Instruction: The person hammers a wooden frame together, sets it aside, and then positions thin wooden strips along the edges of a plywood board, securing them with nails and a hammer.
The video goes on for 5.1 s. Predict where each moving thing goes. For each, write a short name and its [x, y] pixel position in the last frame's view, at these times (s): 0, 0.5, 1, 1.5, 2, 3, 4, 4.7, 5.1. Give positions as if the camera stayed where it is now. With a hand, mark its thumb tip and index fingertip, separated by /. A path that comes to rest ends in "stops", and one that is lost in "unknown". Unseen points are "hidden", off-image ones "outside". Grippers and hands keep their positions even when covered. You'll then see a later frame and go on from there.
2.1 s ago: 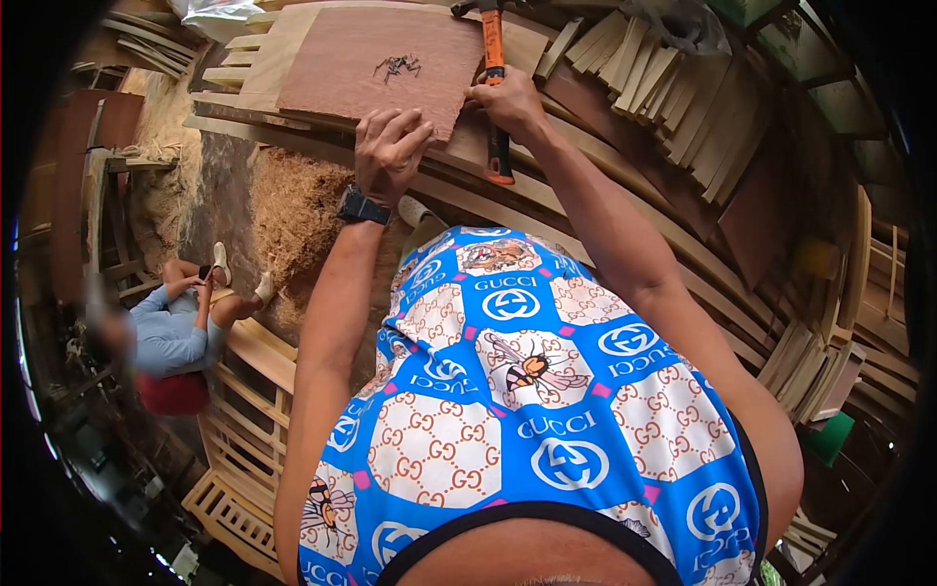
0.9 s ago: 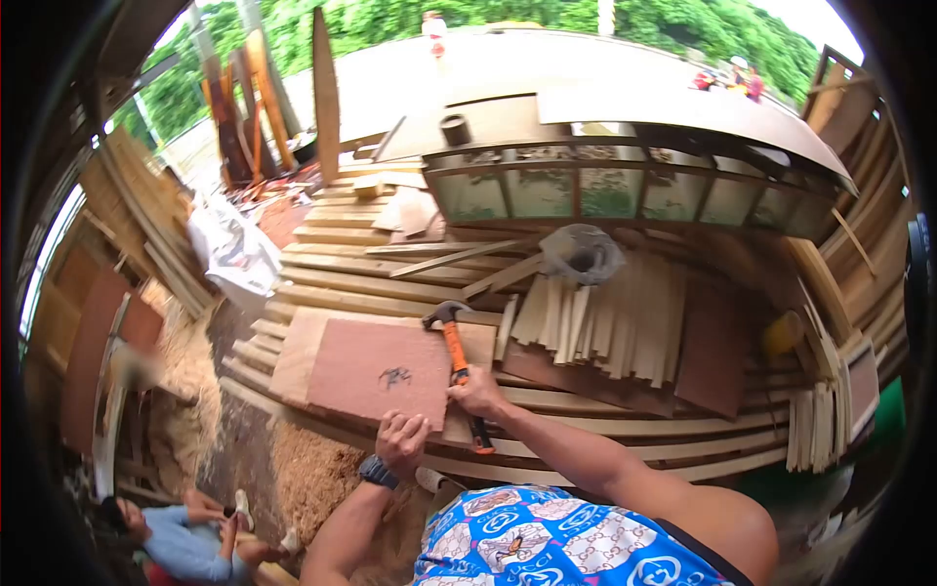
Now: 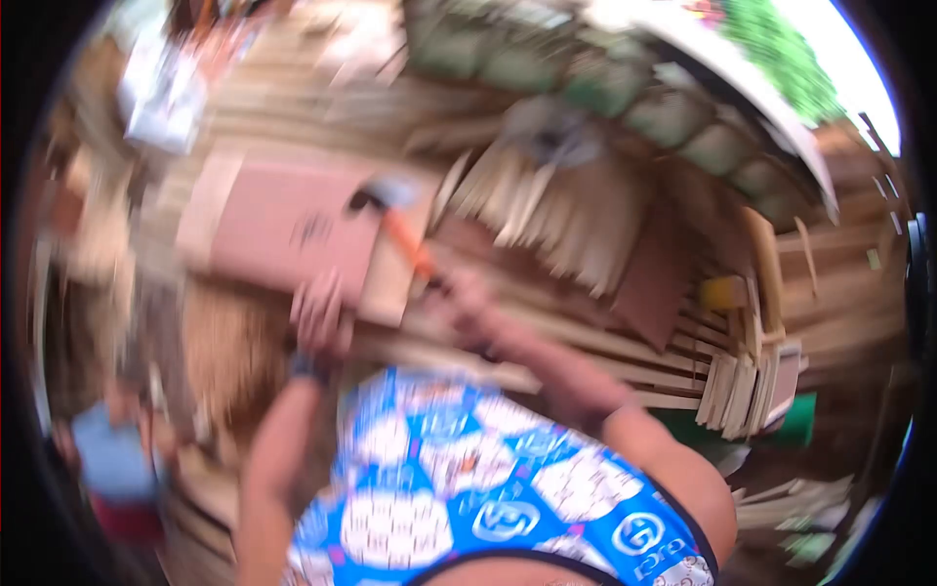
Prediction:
claw hammer with orange and black handle: [417, 255] [399, 306] [392, 313] [386, 304] [385, 315] [567, 345] stops
short thin wooden strip: [448, 188] [448, 188] [448, 188] [448, 188] [448, 188] [448, 188] [458, 196] [517, 212] [509, 253]
left hand: [348, 303]/[341, 281] [332, 323]/[334, 293] [334, 321]/[334, 291] [334, 320]/[333, 292] [332, 322]/[332, 292] [375, 333]/[378, 303] [378, 342]/[384, 331] [396, 307]/[403, 298] [448, 210]/[449, 198]
right hand: [426, 295]/[420, 286] [424, 350]/[402, 307] [416, 348]/[392, 312] [425, 340]/[392, 303] [421, 343]/[387, 307] [517, 297]/[524, 283] [461, 167]/[477, 163] [541, 197]/[529, 167] [531, 226]/[505, 208]

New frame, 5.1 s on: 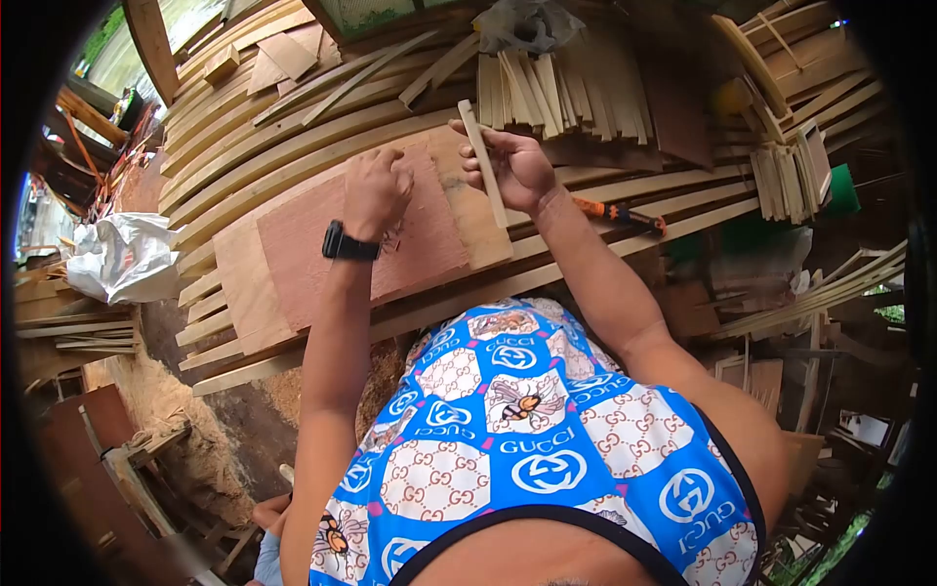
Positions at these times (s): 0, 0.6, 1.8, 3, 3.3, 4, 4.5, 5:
short thin wooden strip: [483, 164] [462, 192] [438, 196] [453, 192] [449, 192] [440, 196] [438, 206] [437, 208]
left hand: [404, 162]/[397, 151] [424, 146]/[418, 136] [420, 156]/[423, 149] [458, 132]/[452, 128] [441, 129]/[437, 128] [444, 140]/[428, 139] [432, 152]/[416, 146] [424, 147]/[418, 140]
right hand: [487, 127]/[452, 126] [459, 175]/[462, 155] [455, 220]/[444, 204] [463, 210]/[463, 177] [463, 212]/[458, 179] [460, 217]/[453, 186] [454, 221]/[445, 198] [453, 224]/[444, 205]

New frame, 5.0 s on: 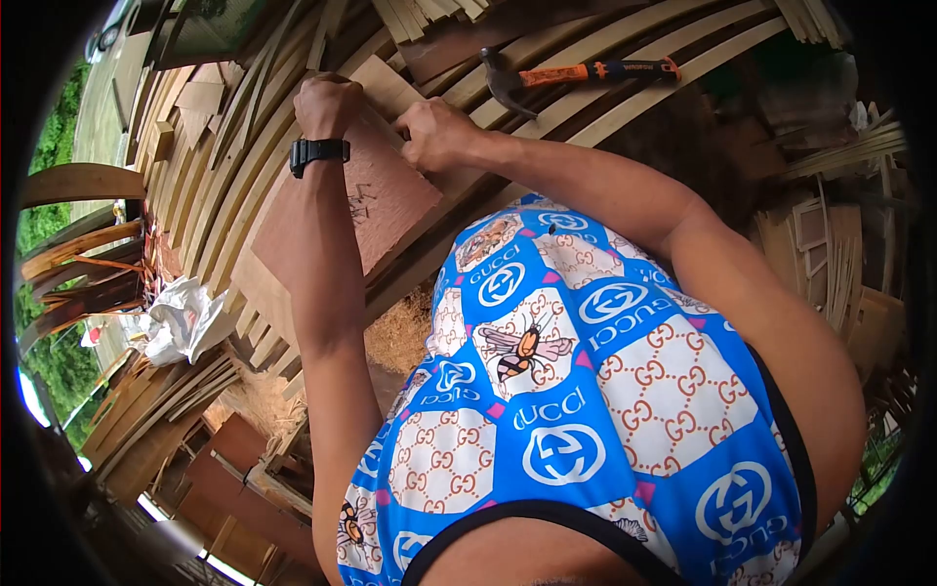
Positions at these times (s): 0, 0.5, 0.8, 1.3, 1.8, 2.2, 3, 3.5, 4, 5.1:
short thin wooden strip: [392, 136] [381, 145] [385, 147] [395, 154] [394, 160] [393, 155] [409, 153] [429, 115] stops
short pale wooden strip: hidden hidden hidden hidden hidden hidden outside [297, 125] [274, 275] [302, 259]
left hand: [351, 86]/[345, 81] [349, 102]/[347, 88] [355, 106]/[345, 96] [352, 109]/[338, 95] [352, 116]/[338, 108] [354, 134]/[341, 127] [372, 132]/[357, 124] [309, 129]/[291, 109] [285, 271]/[279, 277] [329, 291]/[324, 285]
right hand: [413, 145]/[400, 130] [414, 160]/[401, 143] [415, 162]/[401, 144] [429, 108]/[423, 90] outside outside outside [382, 127]/[362, 124] [302, 230]/[302, 206] [269, 212]/[268, 215]

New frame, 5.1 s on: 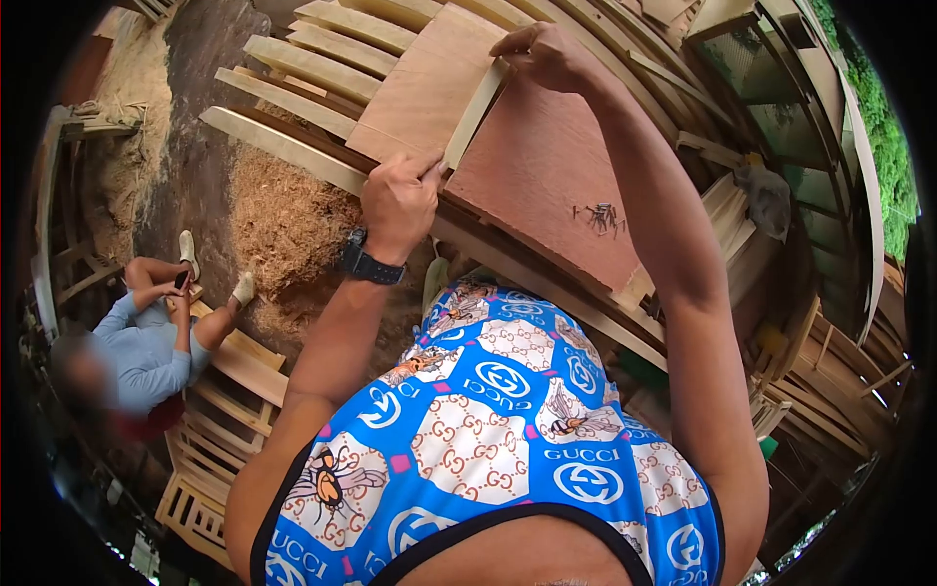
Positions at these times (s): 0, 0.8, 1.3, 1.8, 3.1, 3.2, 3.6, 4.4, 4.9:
short pale wooden strip: [471, 117] [478, 118] [478, 126] [480, 128] [466, 80] [464, 69] [441, 91] stops
long thin wooden strip: hidden hidden hidden hidden [756, 278] [757, 267] [778, 266] [573, 55] [571, 68]
left hand: [440, 163]/[442, 151] [440, 170]/[441, 156] [442, 180]/[442, 167] [438, 182]/[440, 167] [500, 121]/[491, 95] [516, 116]/[512, 91] [557, 119]/[558, 98] outside [461, 5]/[461, 11]
right hand: [507, 57]/[495, 49] [511, 63]/[503, 51] [512, 69]/[505, 59] [517, 68]/[506, 62] [720, 290]/[728, 288] [717, 281]/[726, 277] [731, 298]/[733, 298] [650, 147]/[644, 143] [656, 134]/[650, 114]

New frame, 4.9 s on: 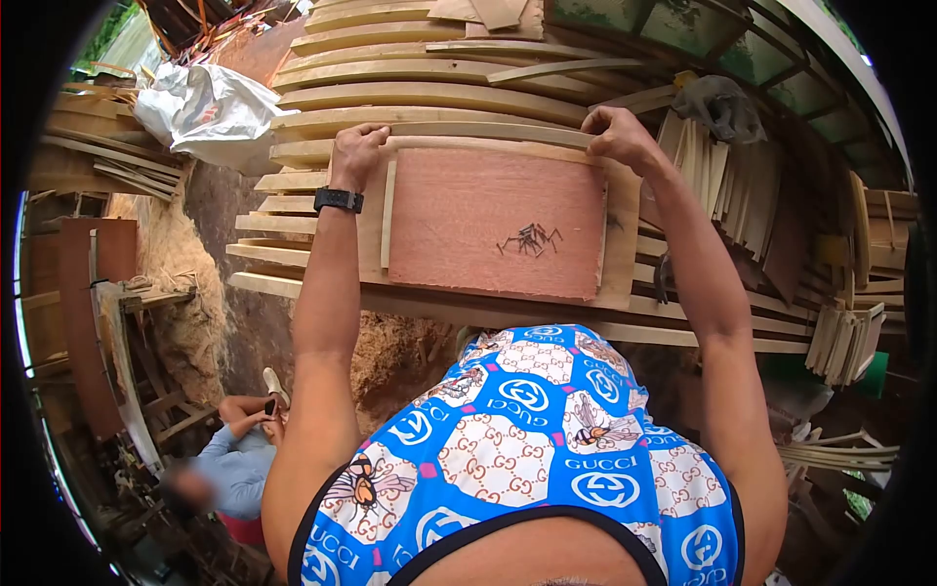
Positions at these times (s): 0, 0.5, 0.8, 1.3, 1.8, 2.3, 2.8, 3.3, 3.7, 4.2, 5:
claw hammer with orange and black handle: [665, 278] [665, 278] [665, 278] [665, 278] [665, 278] [665, 278] [665, 278] [665, 278] [665, 278] [665, 278] [683, 287]
long thin wooden strip: [492, 130] [494, 141] [494, 139] [496, 146] [510, 148] [512, 148] hidden hidden hidden hidden hidden
reddish plywood board: [496, 221] [496, 221] [496, 221] [496, 221] [510, 223] [511, 224] [498, 224] [503, 226] [516, 229] [478, 209] [478, 209]
left hand: [384, 127]/[389, 129] [388, 144]/[399, 142] [389, 147]/[396, 142] [389, 150]/[397, 149] [386, 151]/[394, 149] [386, 154]/[392, 154] [386, 160]/[393, 155] [411, 159]/[403, 159] [411, 159]/[404, 159] [402, 158]/[392, 141] [471, 229]/[465, 222]
right hand: [593, 142]/[581, 126] [599, 155]/[586, 144] [600, 149]/[588, 131] [598, 159]/[582, 147] [625, 175]/[602, 162] [623, 175]/[604, 163] [616, 178]/[605, 168] [611, 190]/[615, 180] [611, 197]/[614, 183] [626, 215]/[634, 196] [685, 303]/[691, 283]

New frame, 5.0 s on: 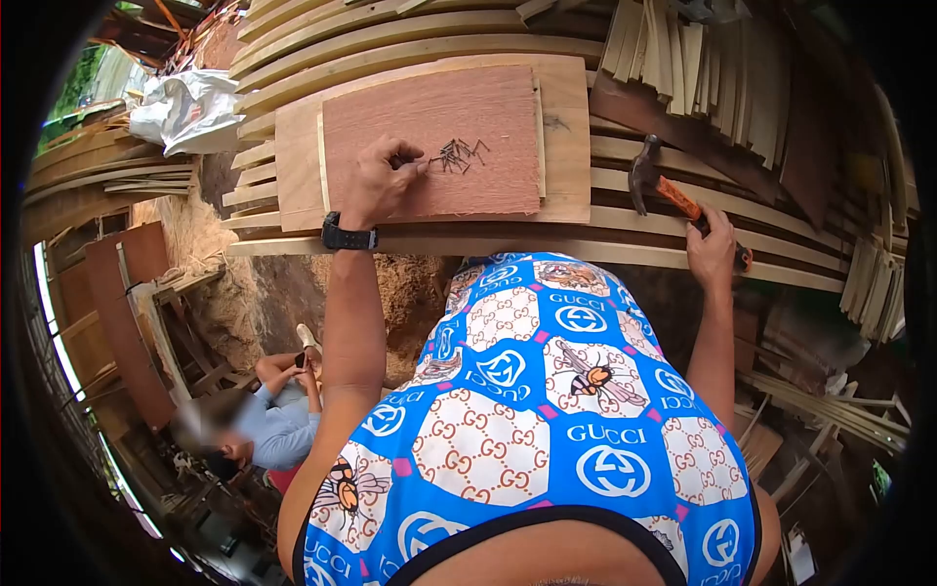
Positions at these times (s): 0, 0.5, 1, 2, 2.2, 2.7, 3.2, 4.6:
claw hammer with orange and black handle: [688, 207] [681, 204] [670, 209] [452, 111] [445, 118] [453, 117] [468, 90] [393, 105]
small metal nails: [427, 161] [409, 164] [377, 156] [438, 153] [441, 160] [447, 163] [457, 146] [338, 99]
left hand: [424, 164]/[418, 158] [407, 157]/[398, 156] [365, 147]/[369, 145] [441, 162]/[415, 115] [441, 172]/[420, 116] [447, 174]/[443, 115] [436, 140]/[451, 137] [336, 96]/[335, 98]
right hand: [693, 226]/[701, 203] [687, 218]/[692, 201] [673, 222]/[682, 213] [454, 146]/[455, 136] [453, 161]/[452, 150] [461, 163]/[465, 154] [459, 132]/[466, 124] [392, 149]/[404, 123]

